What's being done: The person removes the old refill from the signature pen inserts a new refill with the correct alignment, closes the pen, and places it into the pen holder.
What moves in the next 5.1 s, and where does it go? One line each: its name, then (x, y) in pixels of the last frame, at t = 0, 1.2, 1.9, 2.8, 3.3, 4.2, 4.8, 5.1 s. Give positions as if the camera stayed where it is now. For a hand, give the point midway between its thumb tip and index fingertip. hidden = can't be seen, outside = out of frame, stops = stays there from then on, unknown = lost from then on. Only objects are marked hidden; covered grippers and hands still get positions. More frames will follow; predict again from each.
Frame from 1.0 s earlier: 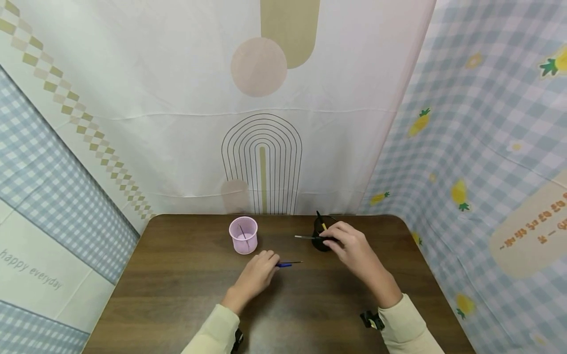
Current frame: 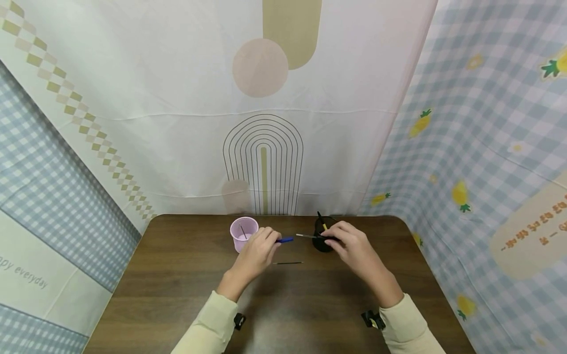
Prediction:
blue pen barrel: (283, 241) (286, 236) (290, 237) (301, 237) stops
left hand: (283, 241) (286, 236) (288, 236) (297, 235) stops

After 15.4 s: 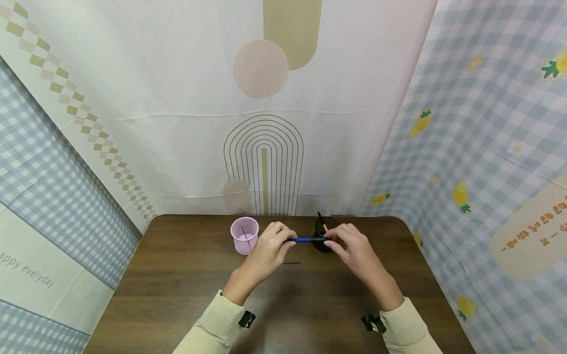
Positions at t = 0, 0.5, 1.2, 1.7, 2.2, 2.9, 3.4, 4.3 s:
blue pen barrel: (299, 239) (299, 239) (299, 240) (299, 242) (303, 242) (302, 237) (314, 227) (331, 224)
black pen grip section with refill: (320, 240) (320, 239) (320, 240) (320, 242) (319, 242) (321, 236) (335, 228) (348, 221)
left hand: (298, 240) (298, 240) (298, 240) (299, 241) (302, 243) (301, 239) (290, 238) (289, 257)
right hand: (327, 241) (328, 241) (327, 242) (327, 243) (319, 243) (323, 237) (336, 229) (349, 221)

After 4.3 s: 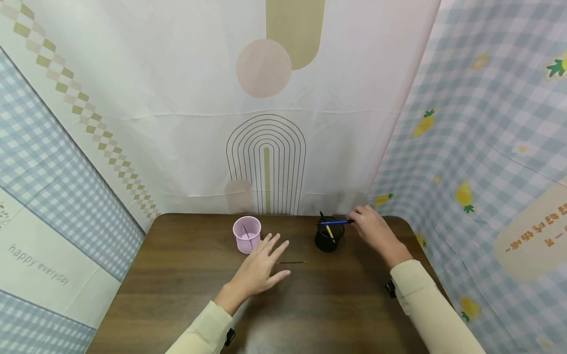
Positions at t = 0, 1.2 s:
left hand: (290, 256) (292, 270)

